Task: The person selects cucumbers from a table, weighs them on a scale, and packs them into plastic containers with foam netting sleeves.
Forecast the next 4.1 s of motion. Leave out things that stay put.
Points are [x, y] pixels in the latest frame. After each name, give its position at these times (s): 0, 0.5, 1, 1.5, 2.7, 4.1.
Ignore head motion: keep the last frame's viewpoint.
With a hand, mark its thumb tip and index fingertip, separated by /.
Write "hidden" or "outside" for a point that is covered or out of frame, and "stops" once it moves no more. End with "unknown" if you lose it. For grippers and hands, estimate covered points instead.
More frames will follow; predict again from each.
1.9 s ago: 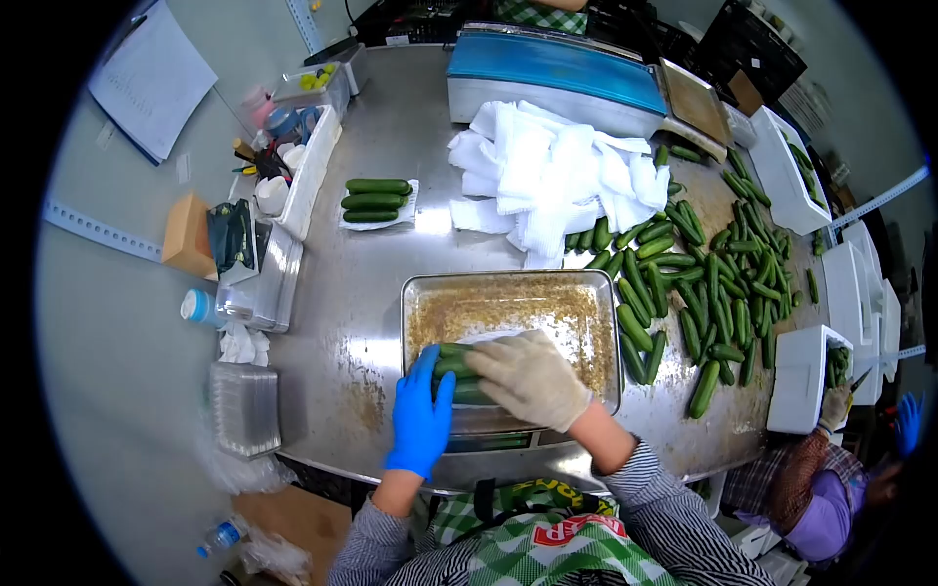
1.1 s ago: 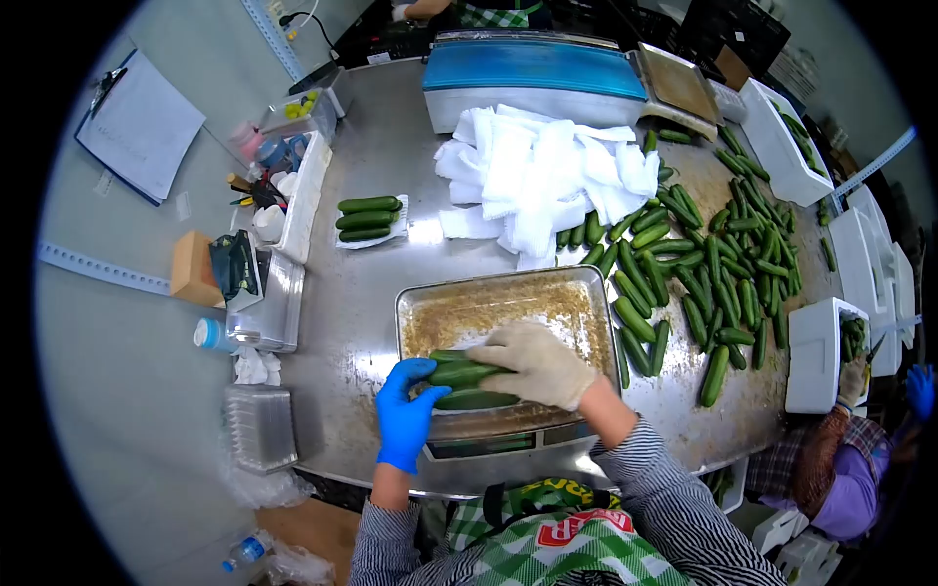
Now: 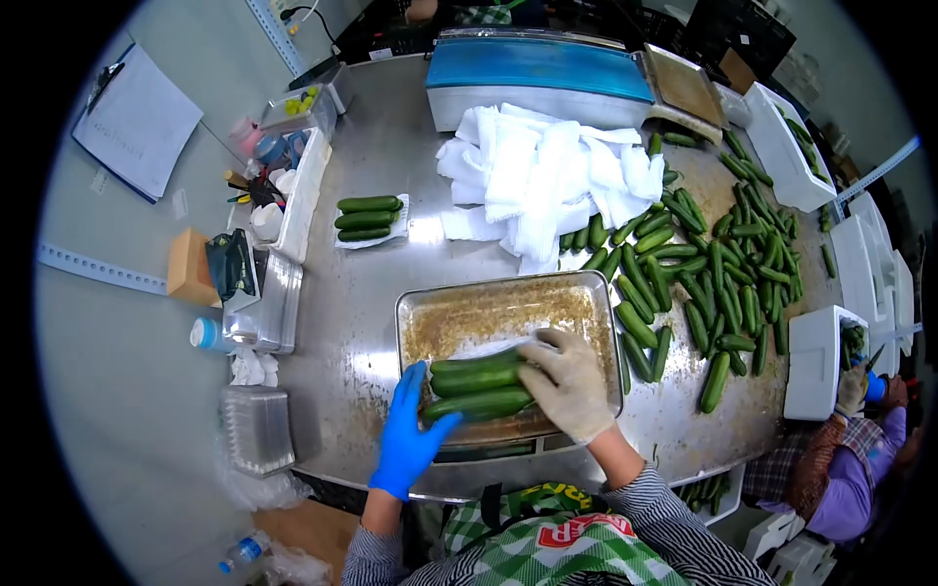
cucumber with a pale tip: [478, 378] [484, 376] [497, 373] [526, 417] [656, 517] hidden
left hand: [449, 410]/[423, 366] [438, 389]/[429, 375] [408, 372]/[421, 371] [452, 426]/[475, 437] [638, 511]/[637, 531] [681, 383]/[678, 384]
right hand: [529, 365]/[529, 349] [556, 375]/[554, 362] [526, 388]/[527, 363] [569, 438]/[578, 376] [701, 507]/[679, 484] [744, 299]/[719, 293]

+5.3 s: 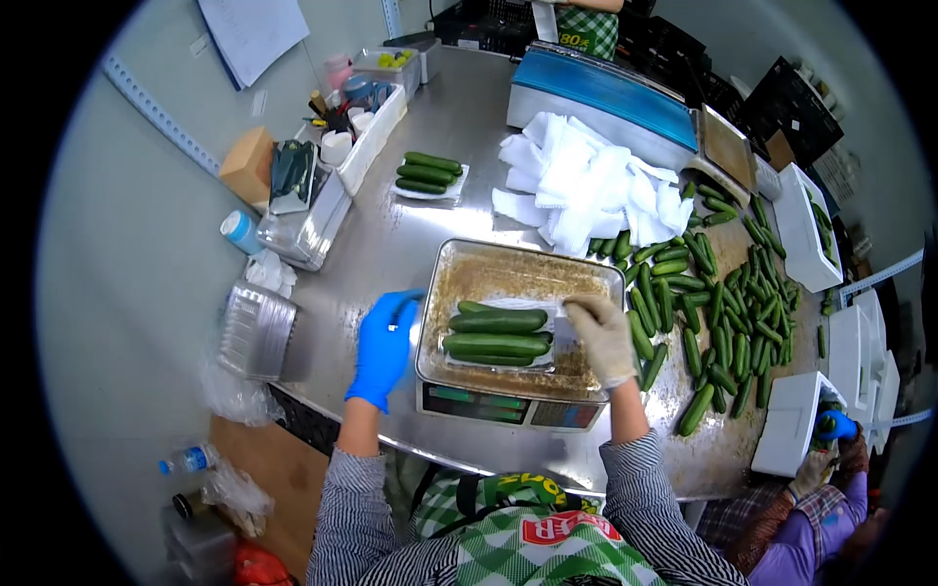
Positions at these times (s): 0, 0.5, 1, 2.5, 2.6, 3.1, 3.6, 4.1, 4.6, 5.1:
dark green cucumber: [498, 321] [498, 321] [498, 321] [623, 432] [627, 427] [664, 420] [668, 414] [646, 363] [601, 341] [523, 419]
long cucumber: hidden hidden hidden hidden hidden hidden [775, 352] [767, 352] [698, 348] [589, 436]
left hand: [414, 308]/[419, 296] [342, 332]/[360, 322] [438, 321]/[444, 297] [661, 441]/[648, 429] [664, 436]/[651, 424] [699, 427]/[687, 415] [701, 417]/[692, 406] [686, 384]/[681, 382] [653, 364]/[648, 369] [556, 446]/[541, 427]
right hand: [569, 311]/[567, 302] [617, 361]/[612, 355] [538, 350]/[568, 317] [751, 363]/[761, 354] [765, 377]/[776, 381] [758, 350]/[765, 354] [771, 354]/[771, 358] [773, 350]/[760, 328] [738, 324]/[720, 301] [610, 442]/[595, 417]

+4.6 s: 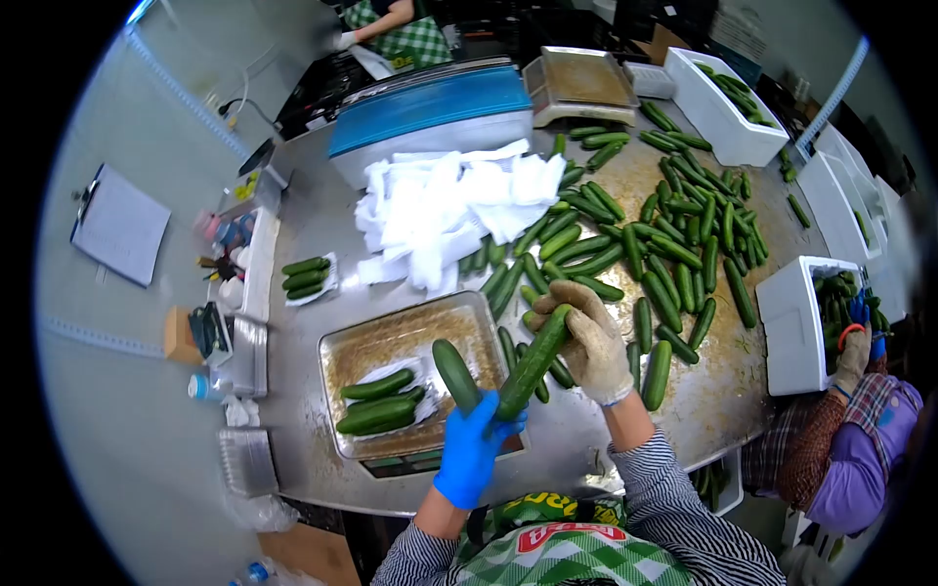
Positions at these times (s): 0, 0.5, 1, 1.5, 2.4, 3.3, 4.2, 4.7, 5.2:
dark green cucumber: [459, 379] [417, 475] [345, 467] [487, 459] [542, 411] [519, 406] [568, 378] [547, 401] [543, 456]
long cucumber: [533, 362] [482, 471] [479, 387] [585, 310] [538, 248] [535, 268] [537, 288] stops
dark green cucumber: hidden hidden hidden hidden hidden hidden [663, 243] [642, 251] hidden
light green cucumber: hidden hidden hidden hidden hidden hidden [734, 210] [701, 202] [397, 342]
left hand: [492, 395]/[500, 398] [436, 496]/[425, 480] [327, 471]/[361, 481] [490, 480]/[488, 473] [545, 412]/[547, 435] [518, 410]/[518, 438] [574, 374]/[578, 401] [552, 405]/[549, 421] [548, 466]/[544, 473]
right hand: [576, 310]/[554, 287] [482, 484]/[477, 457] [493, 423]/[490, 393] [602, 343]/[614, 317] [549, 265]/[565, 257] [561, 276]/[562, 264] [682, 253]/[689, 235] [702, 212]/[707, 208] [436, 350]/[422, 324]

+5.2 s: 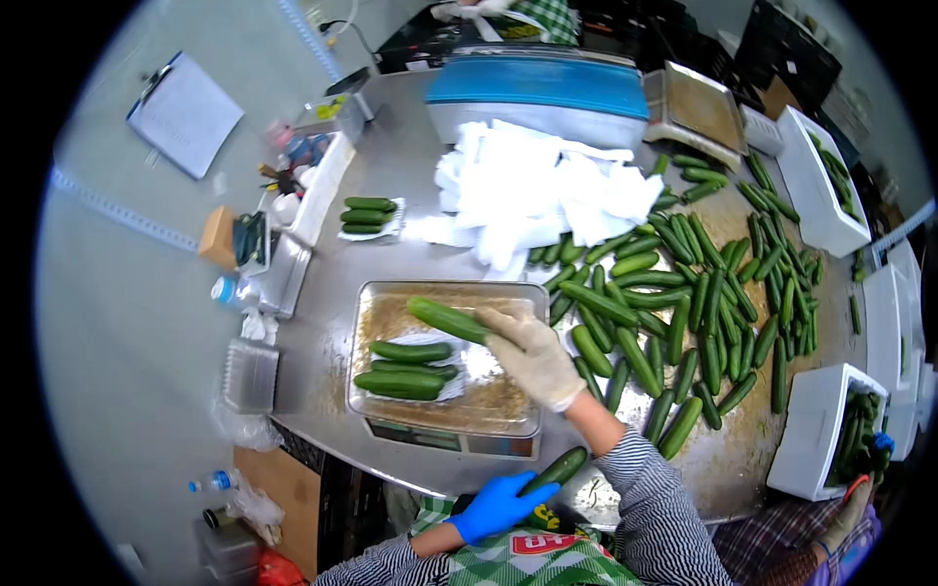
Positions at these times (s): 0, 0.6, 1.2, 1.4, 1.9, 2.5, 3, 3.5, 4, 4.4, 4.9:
plastic tray of cucumbers with foam liner: [409, 369] [409, 369] [409, 369] [413, 369] [408, 372] [350, 292] [337, 257] [348, 242] stops
dark green cucumber: [551, 475] [453, 479] [469, 386] [453, 368] [460, 374] [401, 296] [367, 248] [381, 240] [397, 216] [405, 211] [407, 210]
light green cucumber: [451, 321] [399, 364] [399, 364] [399, 364] [404, 363] [359, 285] [349, 252] [356, 257] stops
slender dark cucumber: hidden hidden hidden hidden hidden hidden [366, 218] [366, 218] [365, 220] [347, 213] [344, 196]
left hand: [554, 489]/[546, 491] [452, 501]/[453, 490] [334, 397]/[330, 372] [363, 381]/[350, 353] [377, 405]/[356, 348] [327, 327]/[318, 271] [332, 288]/[325, 255] [325, 284]/[320, 248] [351, 229]/[347, 210] [339, 225]/[336, 213] [339, 203]/[342, 205]
right hand: [491, 342]/[484, 309] [472, 450]/[469, 396] [445, 381]/[463, 361] [429, 371]/[443, 357] [440, 376]/[462, 354] [374, 303]/[404, 274] [352, 258]/[367, 243] [369, 249]/[384, 242] [380, 212]/[395, 211] [389, 205]/[401, 207] [396, 214]/[409, 213]

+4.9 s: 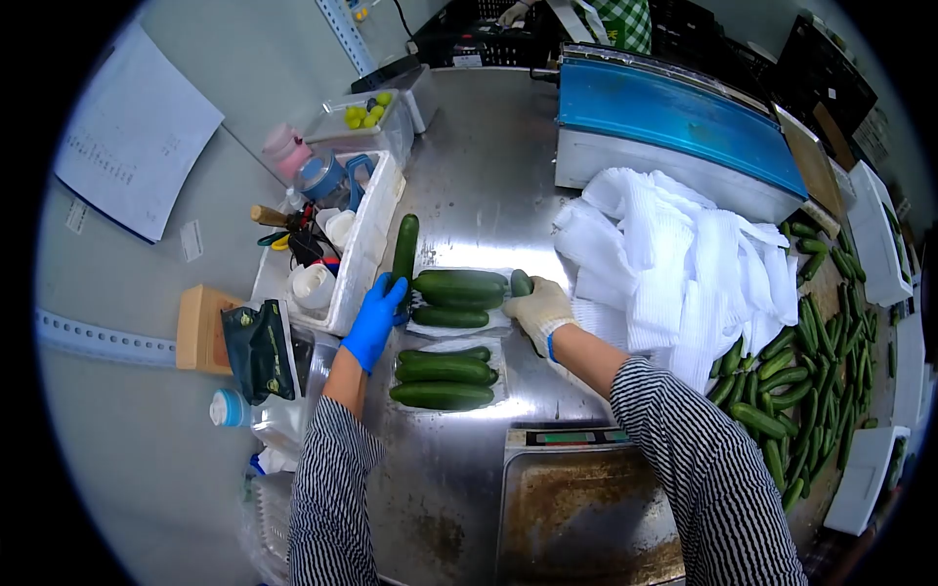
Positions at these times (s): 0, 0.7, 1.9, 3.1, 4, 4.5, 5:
plastic tray of cucumbers with foam liner: [457, 299] [577, 412] [622, 528] stops
dark green cucumber: [522, 294] [687, 410] outside hidden hidden hidden hidden
slender dark cucumber: [403, 259] [465, 332] [694, 523] [694, 523] [777, 407] [811, 417] [811, 417]
green cucumber: hidden hidden hidden hidden [754, 540] [756, 448] [780, 447]
left hand: [404, 280]/[401, 275] [476, 411]/[475, 379] [450, 402]/[436, 349] outside [766, 541]/[759, 538] [764, 455]/[758, 445] [782, 455]/[785, 420]
right hand: [509, 305]/[520, 297] [666, 424]/[668, 401] outside outside/[736, 581] [790, 431]/[794, 412] [835, 419]/[845, 411] [844, 431]/[828, 424]

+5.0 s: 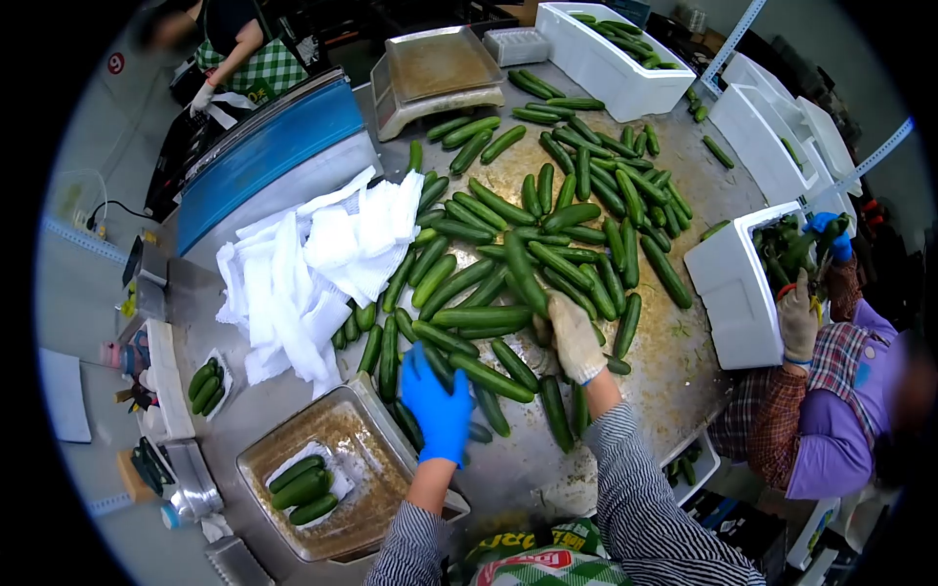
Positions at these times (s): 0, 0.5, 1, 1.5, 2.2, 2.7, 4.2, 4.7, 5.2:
green cucumber: [437, 369] [433, 377] [423, 484] [455, 567] [426, 583] [379, 524] outside outside [389, 530]
long light green cucumber: [525, 274] [475, 307] [446, 324] [310, 519] [308, 494] stops
left hand: [457, 373]/[414, 344] [449, 384]/[458, 384] [400, 473]/[442, 473] [444, 571]/[462, 565] outside/[449, 582] [286, 565]/[269, 548] outside/[349, 583] outside/[395, 582] [281, 512]/[247, 490]
right hand: [552, 299]/[541, 299] [500, 328]/[499, 306] [466, 357]/[464, 337] [327, 538]/[303, 521] [414, 574]/[396, 569] [360, 523]/[360, 491] [339, 561]/[348, 539] outside/[440, 580] [407, 565]/[403, 523]

